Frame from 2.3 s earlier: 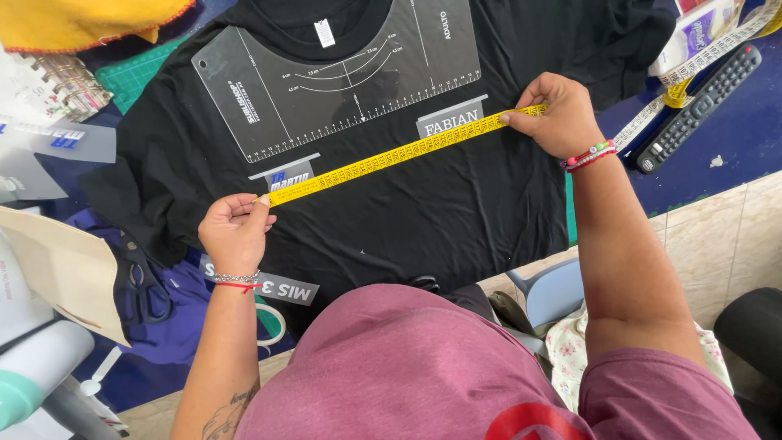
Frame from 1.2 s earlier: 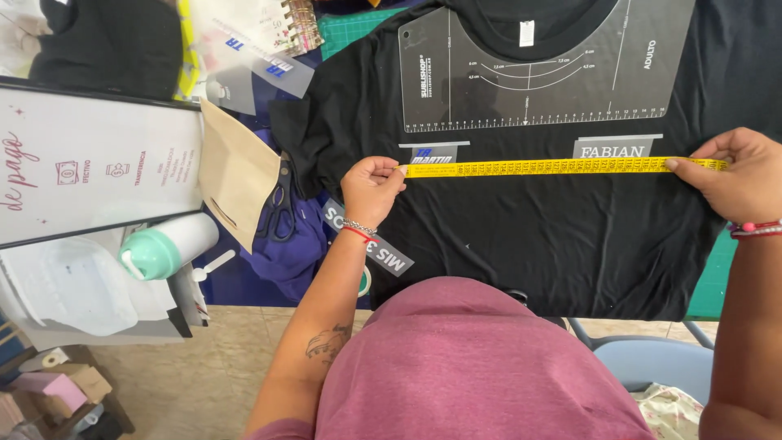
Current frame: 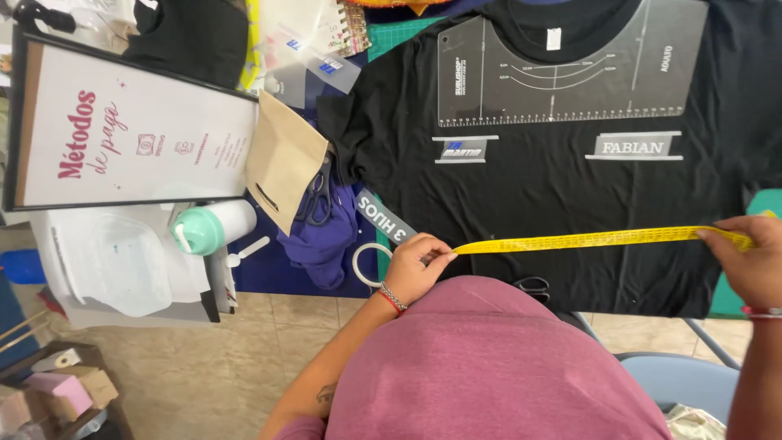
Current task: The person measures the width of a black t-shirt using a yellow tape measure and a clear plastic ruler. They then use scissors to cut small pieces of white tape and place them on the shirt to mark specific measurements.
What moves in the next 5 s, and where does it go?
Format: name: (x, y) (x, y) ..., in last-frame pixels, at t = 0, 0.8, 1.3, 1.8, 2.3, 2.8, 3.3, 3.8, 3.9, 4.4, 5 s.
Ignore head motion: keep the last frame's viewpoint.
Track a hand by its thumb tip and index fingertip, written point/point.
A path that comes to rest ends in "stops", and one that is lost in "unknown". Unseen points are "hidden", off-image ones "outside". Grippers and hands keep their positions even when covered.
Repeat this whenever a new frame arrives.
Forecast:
yellow tape measure: (599, 237) (576, 250) (576, 250) (576, 250) (576, 250) (541, 250) (531, 232) (519, 165) (522, 162) stops
left hand: (453, 255)/(450, 255) (452, 253)/(458, 228) (448, 256)/(429, 188) (449, 257)/(430, 187) (461, 246)/(445, 200) (464, 268)/(463, 262) (470, 260)/(465, 255) (418, 165)/(418, 158) (417, 162)/(416, 156) stops
right hand: (701, 229)/(714, 226) (640, 233)/(659, 213) (584, 237)/(618, 197) (584, 233)/(617, 197) (584, 234)/(618, 195) (545, 257)/(560, 241) (547, 235)/(544, 226) (507, 166)/(518, 159) (507, 163)/(523, 158) stops

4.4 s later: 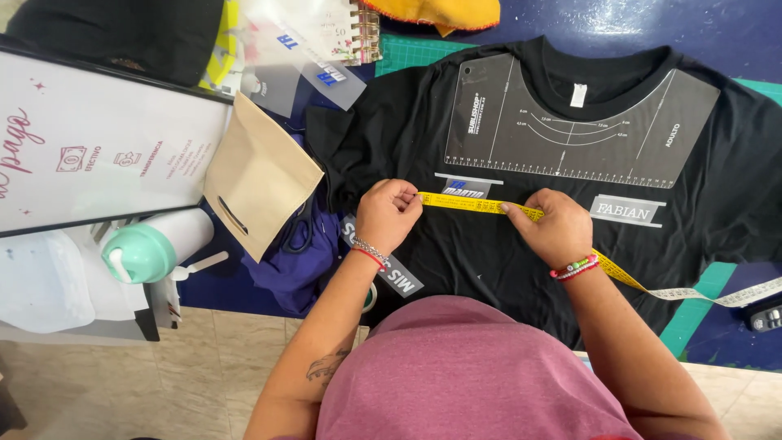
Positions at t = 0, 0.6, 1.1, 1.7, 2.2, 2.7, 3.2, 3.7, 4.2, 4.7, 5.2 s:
yellow tape measure: (523, 211) (525, 210) (525, 230) (498, 239) (499, 240) (544, 246) stops
"TR MARTIN" transfer label with tape strips: (467, 188) (467, 188) (467, 188) (467, 190) (466, 191) (465, 192) (466, 190) (466, 190) (452, 194) (464, 194) (456, 194)
left hand: (419, 198)/(413, 193) (417, 198)/(413, 193) (425, 229)/(423, 221) (437, 205)/(430, 196) (436, 204)/(431, 201) (435, 206)/(432, 203) (438, 207)/(433, 205) (421, 195)/(416, 180) (424, 196)/(419, 153) (424, 199)/(410, 146) (419, 201)/(406, 149)
right hand: (507, 209)/(527, 211) (507, 207)/(527, 210) (510, 229)/(530, 229) (495, 245)/(508, 237) (495, 244)/(509, 236) (446, 253)/(438, 234) (428, 266)/(432, 222) (431, 258)/(435, 222) (438, 178)/(442, 172) (442, 170)/(448, 167) (442, 179)/(446, 177)

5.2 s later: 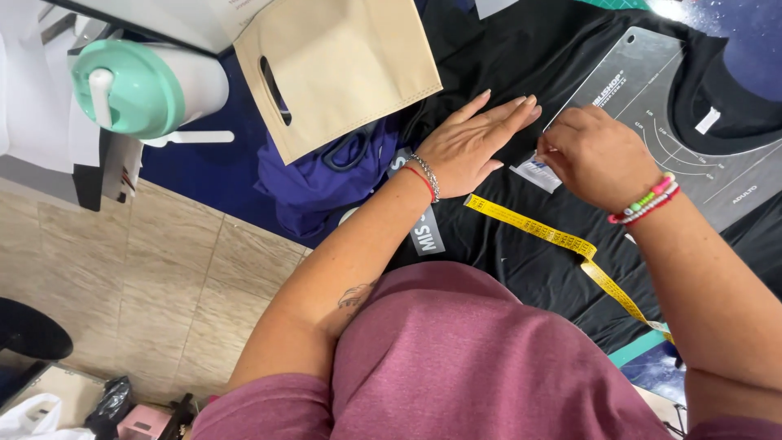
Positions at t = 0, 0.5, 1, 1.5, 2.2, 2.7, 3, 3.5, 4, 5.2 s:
"TR MARTIN" transfer label with tape strips: (538, 172) (540, 177) (544, 180) (542, 184) (539, 182) (531, 189) (532, 196) (547, 214) (576, 249) (548, 170)
left hand: (494, 163)/(533, 102) (496, 152)/(535, 143) (502, 161)/(538, 147) (503, 161)/(540, 147) (503, 162)/(540, 146) (501, 160)/(539, 145) (500, 161)/(540, 146) (501, 159)/(542, 145) (497, 158)/(542, 148) (530, 166)/(523, 144)
right hand: (541, 151)/(544, 151) (548, 191)/(556, 186) (548, 179)/(552, 153) (539, 189)/(543, 177) (527, 174)/(534, 176) (530, 176)/(533, 183) (528, 181)/(533, 186) (533, 212)/(538, 209) (562, 255)/(566, 248) (613, 272)/(642, 254)

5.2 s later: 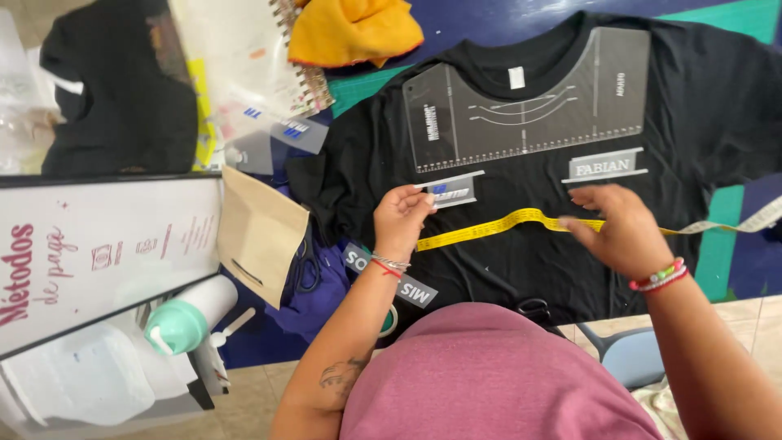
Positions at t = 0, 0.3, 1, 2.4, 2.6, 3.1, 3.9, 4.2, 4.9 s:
yellow tape measure: (550, 221) (553, 220) (568, 216) (540, 187) (542, 187) (544, 187) (544, 187) (542, 188) (550, 187)
left hand: (432, 199)/(420, 188) (438, 191)/(422, 182) (444, 249)/(435, 245) (423, 214)/(409, 212) (421, 214)/(408, 211) (422, 214)/(409, 211) (421, 214)/(407, 211) (416, 211)/(410, 211) (428, 217)/(424, 208)
right hand: (566, 223)/(572, 194) (565, 233)/(570, 215) (619, 237)/(638, 219) (641, 174)/(652, 164) (640, 174)/(656, 166) (642, 175)/(650, 167) (645, 175)/(656, 170) (642, 178)/(646, 176) (644, 177)/(648, 179)

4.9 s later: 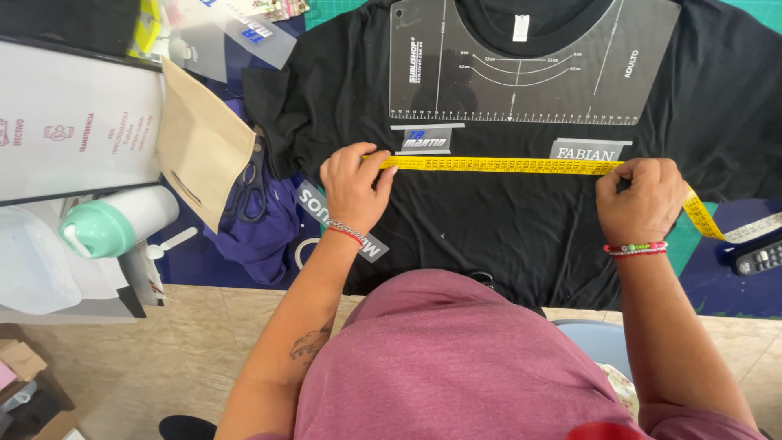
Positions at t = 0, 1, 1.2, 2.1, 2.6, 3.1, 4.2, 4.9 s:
yellow tape measure: (532, 165) (534, 164) (533, 164) (531, 163) (543, 164) stops
"TR MARTIN" transfer label with tape strips: (425, 138) (425, 138) (425, 138) (425, 138) (425, 138) (431, 140) (428, 158) (427, 148)
left hand: (391, 167)/(388, 156) (381, 158)/(375, 158) (381, 158)/(375, 157) (413, 151)/(393, 148) (413, 154)/(398, 150) (412, 156)/(404, 155) (406, 166)/(404, 158) (405, 153)/(405, 147)
right hand: (624, 173)/(627, 176) (622, 173)/(627, 174) (623, 172)/(627, 174) (623, 174)/(625, 176) (535, 187)/(535, 192) (462, 141)/(461, 110) (435, 186)/(432, 169) (436, 185)/(430, 165)

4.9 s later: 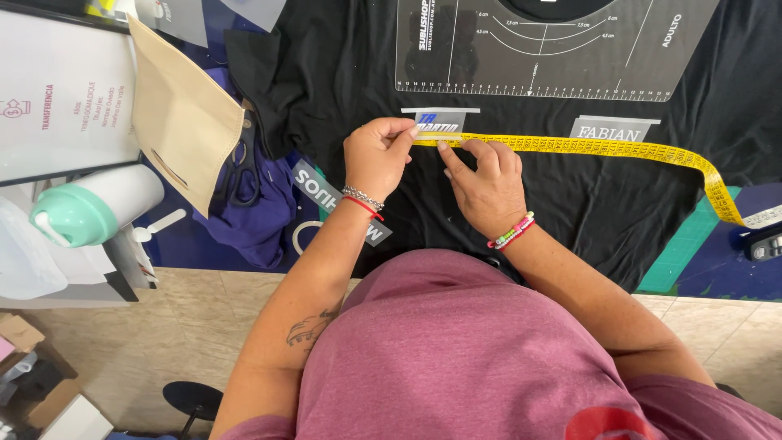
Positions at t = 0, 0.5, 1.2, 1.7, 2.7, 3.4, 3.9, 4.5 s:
right hand: (448, 166)/(442, 143) (449, 166)/(442, 144) (448, 167)/(452, 149) (446, 169)/(457, 144) (448, 162)/(453, 130) stops

